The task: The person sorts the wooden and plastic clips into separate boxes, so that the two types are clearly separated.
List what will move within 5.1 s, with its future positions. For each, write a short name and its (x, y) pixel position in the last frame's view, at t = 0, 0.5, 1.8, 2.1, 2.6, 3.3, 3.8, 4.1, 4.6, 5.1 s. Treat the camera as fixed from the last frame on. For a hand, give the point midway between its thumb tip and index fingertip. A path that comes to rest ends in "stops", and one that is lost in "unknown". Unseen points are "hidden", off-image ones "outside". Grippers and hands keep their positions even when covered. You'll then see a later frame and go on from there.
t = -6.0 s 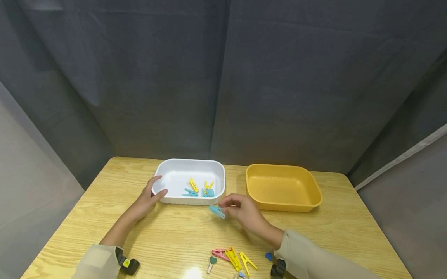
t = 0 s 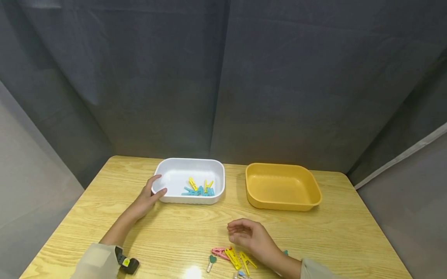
yellow plastic clothespin: (247, 261) (247, 261) (247, 260) (247, 260) (247, 259) (244, 252) (238, 239) (234, 230) (226, 217) (218, 204)
right hand: (235, 229) (240, 239) (248, 258) (250, 257) (250, 256) (247, 248) (243, 236) (239, 227) (232, 213) (224, 203)

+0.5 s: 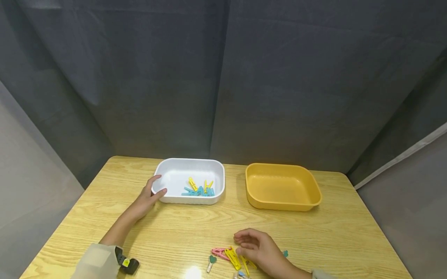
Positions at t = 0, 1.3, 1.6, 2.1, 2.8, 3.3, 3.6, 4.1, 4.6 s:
yellow plastic clothespin: (246, 263) (247, 260) (247, 260) (247, 259) (244, 252) (238, 239) (234, 230) (226, 217) (218, 204)
right hand: (240, 239) (249, 258) (250, 257) (250, 256) (247, 248) (243, 236) (239, 227) (232, 213) (224, 203)

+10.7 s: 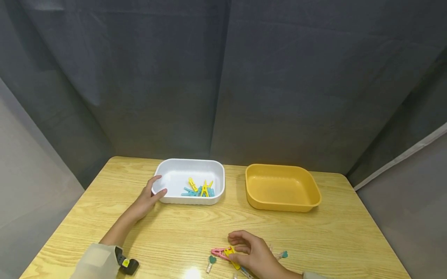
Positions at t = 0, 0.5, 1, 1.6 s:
yellow plastic clothespin: (232, 257) (232, 256) (230, 251) (229, 236)
right hand: (234, 242) (233, 246) (234, 243) (233, 232)

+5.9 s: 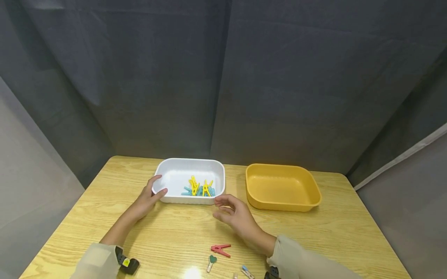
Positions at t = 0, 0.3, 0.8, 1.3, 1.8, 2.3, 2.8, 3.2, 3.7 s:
red plastic clothespin: (221, 250) (221, 250) (221, 250) (221, 250) (220, 249) (221, 244) (221, 235) (218, 222) (216, 204)

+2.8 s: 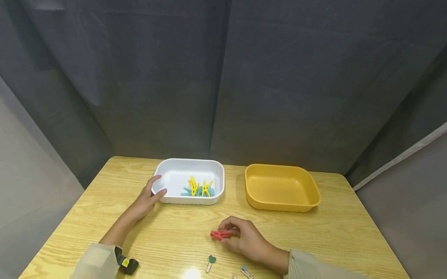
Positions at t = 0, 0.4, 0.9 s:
red plastic clothespin: (220, 235) (218, 222) (215, 205)
right hand: (226, 233) (224, 220) (222, 204)

